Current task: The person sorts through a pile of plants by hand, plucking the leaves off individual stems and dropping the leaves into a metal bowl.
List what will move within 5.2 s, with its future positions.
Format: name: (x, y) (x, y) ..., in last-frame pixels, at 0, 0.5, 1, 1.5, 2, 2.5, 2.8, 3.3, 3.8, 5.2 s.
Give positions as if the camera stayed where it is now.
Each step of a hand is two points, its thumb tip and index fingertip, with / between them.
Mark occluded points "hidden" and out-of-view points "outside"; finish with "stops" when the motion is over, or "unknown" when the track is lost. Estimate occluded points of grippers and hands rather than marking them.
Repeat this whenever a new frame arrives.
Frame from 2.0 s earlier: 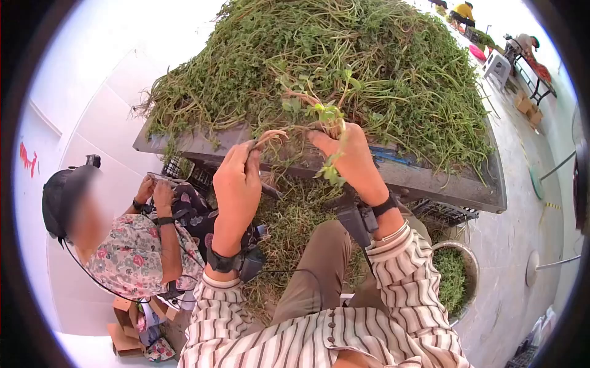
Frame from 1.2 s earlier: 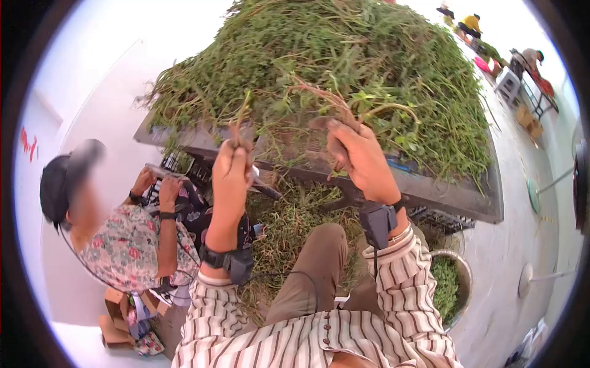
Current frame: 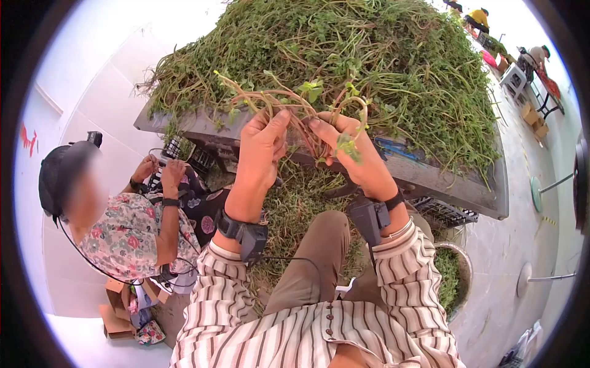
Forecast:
bunch of plant stems: (300, 115) (310, 109) (381, 96) (301, 113) (282, 108) (260, 107) (258, 110) (250, 119) (253, 133) (256, 136)
left hand: (286, 111)/(287, 113) (289, 111)/(293, 117) (249, 128)/(255, 130) (314, 126)/(314, 125) (297, 110)/(299, 113) (259, 103)/(267, 105) (265, 107)/(273, 111) (265, 119)/(273, 126) (270, 140)/(277, 152) (269, 139)/(270, 147)
right hand: (314, 124)/(307, 129) (329, 110)/(322, 117) (388, 92)/(378, 98) (318, 128)/(317, 128) (311, 143)/(316, 135) (311, 140)/(305, 117) (312, 141)/(313, 134) (319, 137)/(327, 146) (307, 143)/(311, 139) (335, 140)/(335, 134)

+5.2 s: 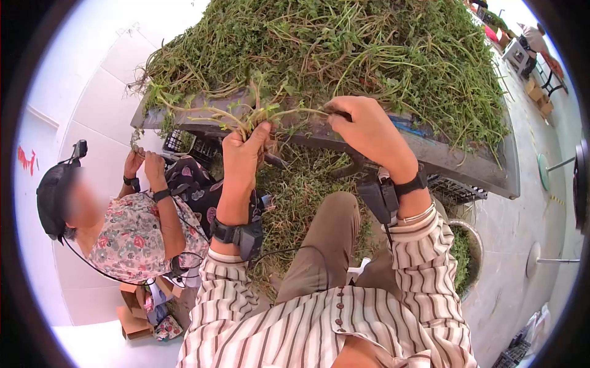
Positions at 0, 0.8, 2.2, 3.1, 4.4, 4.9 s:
bunch of plant stems: (251, 121) (260, 125) (263, 131) (262, 130) (258, 132) (266, 131)
left hand: (265, 123)/(268, 131) (283, 128)/(285, 133) (277, 137)/(276, 146) (273, 138)/(272, 147) (266, 135)/(273, 146) (278, 133)/(283, 143)
right hand: (336, 119)/(335, 113) (359, 89)/(354, 79) (321, 107)/(311, 106) (361, 83)/(352, 89) (352, 90)/(343, 95) (295, 136)/(292, 140)

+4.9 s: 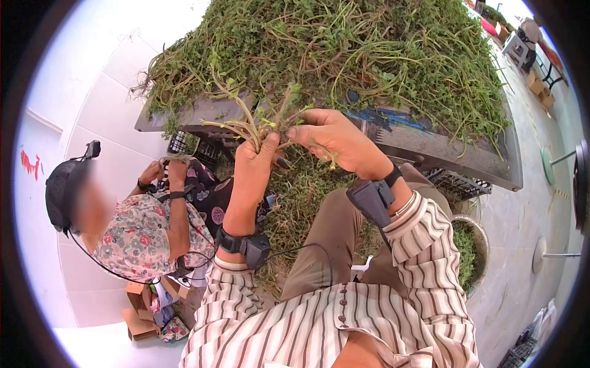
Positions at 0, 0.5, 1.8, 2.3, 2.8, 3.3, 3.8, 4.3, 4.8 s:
bunch of plant stems: (264, 127) (262, 128) (269, 135) (272, 123) (281, 125) (278, 130) (288, 133) (292, 130) (280, 130)
left hand: (275, 129)/(282, 139) (266, 132)/(275, 141) (286, 142)/(290, 149) (282, 137)/(292, 151) (290, 139)/(295, 158) (293, 143)/(297, 160) (306, 149)/(307, 156) (309, 149)/(306, 161) (293, 144)/(294, 161)
right hand: (293, 131)/(290, 135) (333, 90)/(336, 98) (310, 113)/(309, 109) (302, 126)/(299, 113) (309, 126)/(308, 123) (323, 99)/(312, 103) (311, 119)/(301, 109) (329, 103)/(332, 99) (320, 111)/(313, 99)

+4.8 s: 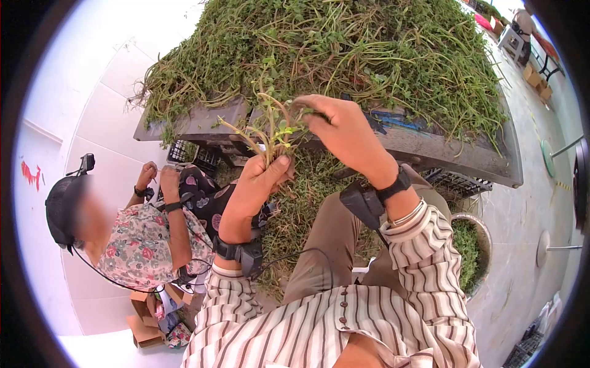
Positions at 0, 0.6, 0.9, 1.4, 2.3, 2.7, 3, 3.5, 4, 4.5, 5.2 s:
bunch of plant stems: (272, 140) (266, 136) (272, 137) (278, 138) (288, 154) (293, 159) (296, 158) (294, 159) (295, 161) (244, 163) (265, 152)
left hand: (286, 153)/(288, 170) (281, 149)/(283, 167) (287, 151)/(286, 163) (293, 154)/(290, 165) (296, 177)/(290, 179) (298, 184)/(295, 181) (298, 183)/(297, 180) (296, 190)/(295, 186) (294, 189)/(291, 190) (256, 185)/(259, 191) (275, 173)/(280, 188)
right hand: (311, 119)/(304, 107) (309, 109)/(304, 112) (299, 131)/(300, 120) (311, 125)/(312, 111) (305, 126)/(305, 128) (314, 105)/(312, 115) (314, 110)/(312, 113) (328, 104)/(321, 108) (332, 96)/(339, 103) (366, 69)/(358, 77) (292, 129)/(292, 131)

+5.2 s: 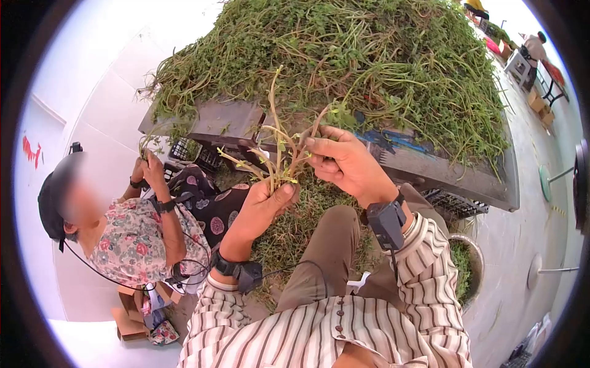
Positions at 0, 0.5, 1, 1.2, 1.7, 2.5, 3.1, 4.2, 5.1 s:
bunch of plant stems: (281, 161) (278, 178) (251, 160) (256, 155) (269, 154) (305, 148) (334, 170) (329, 173) (334, 161)
handful of plucked green leaves: (318, 150) (378, 96) (324, 132) (309, 148) (308, 156) (455, 172) (385, 174) (389, 162) hidden
left hand: (289, 183)/(291, 198) (283, 205)/(287, 201) (266, 172)/(273, 179) (269, 166)/(278, 171) (280, 163)/(283, 163) (311, 170)/(314, 183) (344, 188)/(340, 198) (335, 191)/(325, 201) (343, 184)/(338, 195)
right hand: (311, 141)/(310, 143) (370, 108)/(375, 114) (318, 136)/(318, 138) (300, 154)/(296, 151) (292, 161)/(293, 169) (445, 174)/(434, 169) (380, 178)/(377, 153) (365, 164)/(366, 156) (492, 283)/(500, 279)

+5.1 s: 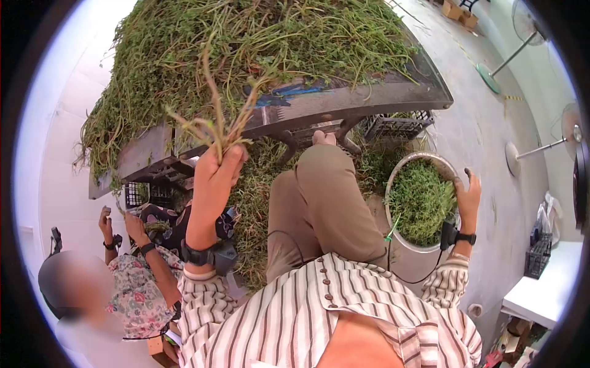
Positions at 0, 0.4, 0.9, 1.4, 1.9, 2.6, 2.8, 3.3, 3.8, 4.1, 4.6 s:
bunch of plant stems: (221, 131) (362, 133) (425, 174) (434, 121) hidden hidden hidden hidden hidden hidden hidden
left hand: (235, 144)/(240, 157) (351, 159)/(342, 151) (394, 196)/(397, 171) (316, 158)/(314, 121) (241, 167)/(235, 146) (228, 135)/(221, 127) (221, 140)/(218, 136) (203, 198)/(198, 194) (184, 161)/(179, 151) (180, 116)/(177, 114) (171, 108)/(166, 115)
right hand: (459, 176)/(466, 169) (365, 179)/(361, 151) (425, 175)/(421, 169) (437, 122)/(433, 129) (296, 136)/(283, 140) (216, 79)/(210, 86) (229, 63)/(220, 69) (235, 61)/(226, 67) (231, 66)/(222, 72) stops

